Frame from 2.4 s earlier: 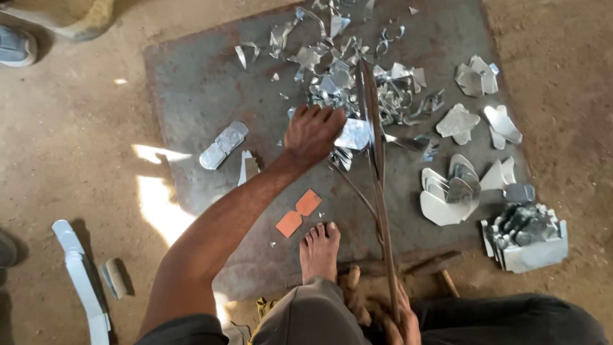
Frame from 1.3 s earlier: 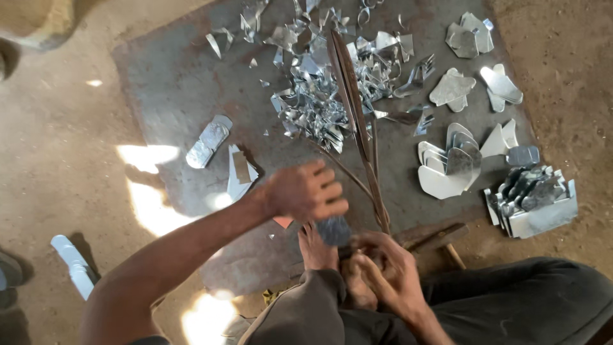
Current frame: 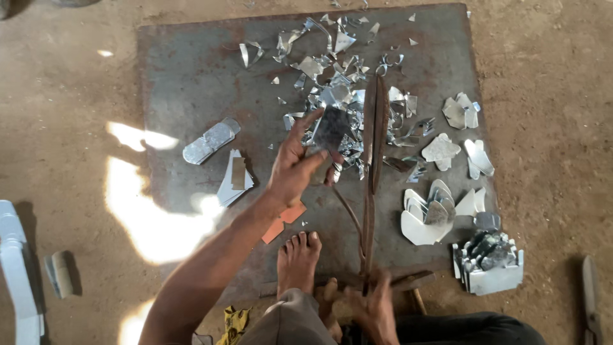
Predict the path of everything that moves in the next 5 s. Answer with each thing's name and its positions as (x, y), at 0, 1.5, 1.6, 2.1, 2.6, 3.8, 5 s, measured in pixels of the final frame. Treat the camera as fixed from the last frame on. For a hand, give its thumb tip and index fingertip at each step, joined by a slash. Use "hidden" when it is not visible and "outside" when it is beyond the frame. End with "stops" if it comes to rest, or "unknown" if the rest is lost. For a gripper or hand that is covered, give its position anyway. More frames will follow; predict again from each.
notched shiny metal piece: (328, 139) (342, 157) (341, 153) (340, 150) (352, 144) (347, 146) (214, 136)
stack of notched oblong metal pieces: (211, 141) (211, 141) (211, 141) (211, 141) (211, 141) (211, 141) (220, 131)
left hand: (325, 155)/(318, 110) (343, 169)/(355, 130) (339, 164)/(354, 128) (339, 160)/(348, 107) (335, 141)/(334, 140) (341, 128)/(342, 124) (221, 150)/(207, 116)
right hand: (354, 284)/(377, 265) (359, 312)/(355, 298) (361, 313)/(356, 298) (359, 310)/(353, 298) (359, 320)/(350, 305) (361, 312)/(360, 290) (346, 282)/(368, 260)

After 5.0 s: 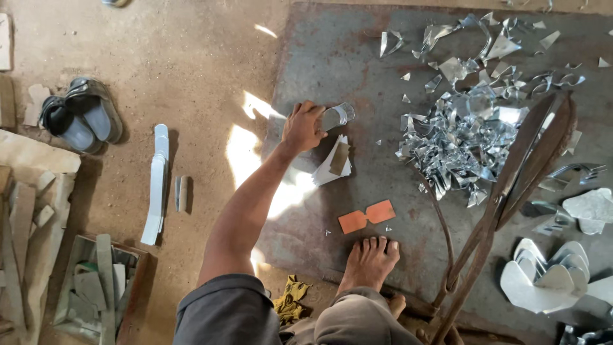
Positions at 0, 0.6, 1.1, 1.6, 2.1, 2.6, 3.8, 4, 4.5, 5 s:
stack of notched oblong metal pieces: (335, 116) (336, 117) (334, 114) (322, 105) (325, 109) (344, 135) (363, 237) (331, 222) (193, 224) (191, 235)
left hand: (329, 134)/(327, 99) (333, 125)/(329, 100) (332, 112)/(335, 104) (335, 96)/(322, 90) (331, 112)/(332, 100) (341, 133)/(364, 115) (372, 262)/(373, 205) (346, 249)/(329, 204) (203, 239)/(186, 208) (241, 219)/(234, 207)
right hand: (409, 306)/(440, 294) (412, 313)/(443, 301) (420, 324)/(438, 314) (414, 319)/(432, 308) (418, 320)/(437, 312) (427, 310)/(482, 292) (354, 277)/(363, 215) (355, 276)/(360, 205) (448, 209)/(441, 194) (440, 250)/(426, 236)

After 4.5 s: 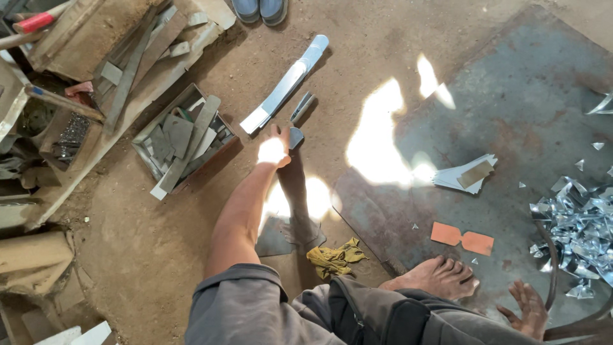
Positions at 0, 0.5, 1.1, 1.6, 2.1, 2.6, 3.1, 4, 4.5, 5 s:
orange notched template: (462, 239) (462, 239) (473, 216) (363, 195) (380, 201) (384, 195) (404, 215) (395, 215) stops
brown sandpaper piece: (475, 174) (475, 174) (475, 174) (475, 174) (475, 174) (475, 174) (475, 174) (475, 174) (474, 166) (471, 267)
left hand: (286, 159)/(290, 123) (335, 165)/(339, 151) (457, 223)/(455, 210) (350, 202)/(349, 196) (366, 201)/(369, 195) (380, 214)/(386, 206) (434, 277)/(457, 264) (466, 186)/(476, 146) (448, 164)/(448, 159) (446, 262)/(440, 251)
right hand: (530, 282)/(526, 265) (503, 310)/(490, 290) (471, 268)/(472, 257) (434, 231)/(447, 219) (476, 264)/(482, 260) (477, 278)/(456, 273) (481, 304)/(474, 290) (465, 338)/(459, 332) (457, 328)/(451, 320) (453, 281)/(455, 276)

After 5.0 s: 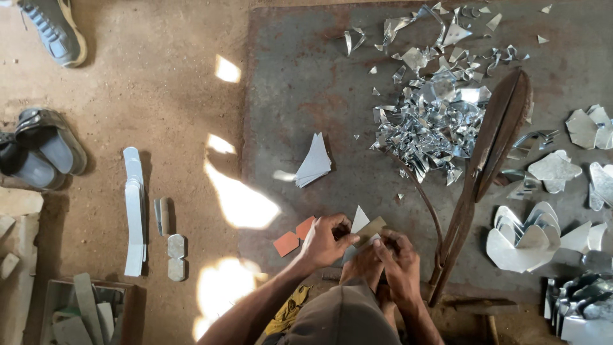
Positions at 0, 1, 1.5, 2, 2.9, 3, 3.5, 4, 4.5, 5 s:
brown sandpaper piece: (370, 231) (409, 283) (408, 270) (403, 268) (400, 265) (399, 265) (401, 268) (404, 272) (395, 267) (403, 263)
stack of triangular metal pieces: (314, 163) (320, 156) (325, 169) (344, 188) (335, 182) (335, 182) (323, 182) (322, 175) (349, 168) (398, 193)
triangular metal piece: (358, 228) hidden hidden hidden hidden hidden hidden hidden hidden (340, 168)
left hand: (357, 239)/(348, 233) (330, 155)/(303, 126) (332, 170)/(318, 149) (328, 186)/(342, 171) (316, 184)/(339, 170) (316, 176)/(346, 169) (315, 180)/(334, 183) (375, 199)/(385, 172) (338, 185)/(347, 159) (344, 174)/(334, 157)
right hand: (378, 243)/(380, 235) (417, 272)/(420, 272) (411, 266)/(413, 266) (405, 268)/(407, 266) (402, 265)/(404, 265) (402, 265)/(404, 265) (403, 265)/(404, 267) (404, 270)/(408, 271) (399, 267)/(403, 268) (408, 265)/(408, 259)

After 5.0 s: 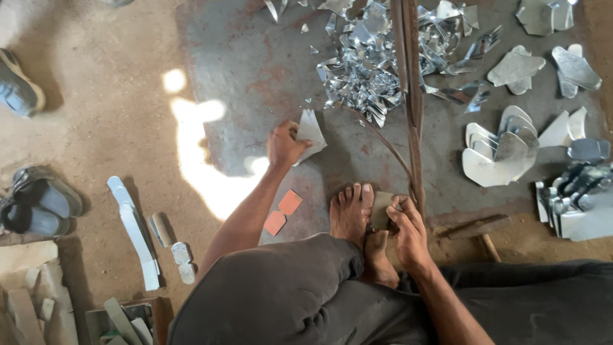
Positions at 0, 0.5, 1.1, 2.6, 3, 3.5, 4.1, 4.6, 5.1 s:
brown sandpaper piece: (382, 209) (380, 207) (410, 198) hidden hidden hidden hidden (364, 216) hidden
triangular metal piece: (308, 137) (302, 160) (300, 175) (336, 164) (335, 165) (335, 163) (335, 167) (331, 218) (324, 229)
left hand: (314, 142)/(300, 128) (356, 190)/(350, 167) (369, 218)/(365, 187) (303, 138)/(348, 137) (296, 142)/(349, 137) (307, 148)/(355, 156) (309, 152)/(341, 153) (346, 207)/(354, 184) (327, 213)/(338, 193)
right hand: (393, 210)/(392, 205) (390, 203)/(386, 199) (418, 201)/(426, 191) (368, 196)/(366, 194) (353, 202)/(356, 196) (367, 191)/(366, 183) (366, 185)/(366, 183) (374, 217)/(375, 211) (361, 216)/(356, 209)

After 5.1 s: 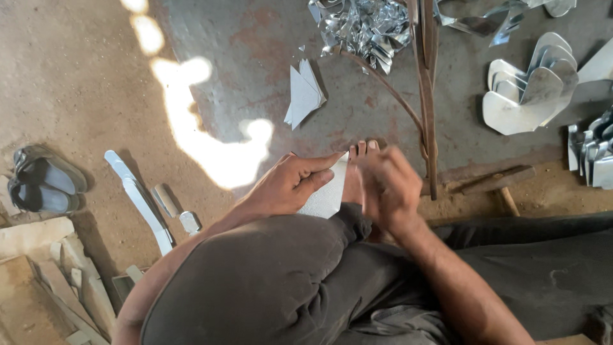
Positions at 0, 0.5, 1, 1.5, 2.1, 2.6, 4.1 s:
triangular metal piece: (327, 192) (330, 191) (334, 189) (347, 150) (349, 105) stops
triangular metal piece: hidden hidden hidden hidden hidden (293, 96) (331, 130)
left hand: (329, 175)/(340, 152) (329, 178)/(341, 168) (334, 174)/(346, 156) (348, 137)/(355, 119) (305, 118)/(313, 90) (295, 101)/(283, 87) (277, 102)/(308, 72)
right hand: (366, 176)/(359, 169) (365, 189)/(358, 177) (364, 210)/(365, 180) (386, 185)/(384, 178) (402, 180)/(399, 170) (394, 173)/(396, 163) (353, 192)/(345, 185)

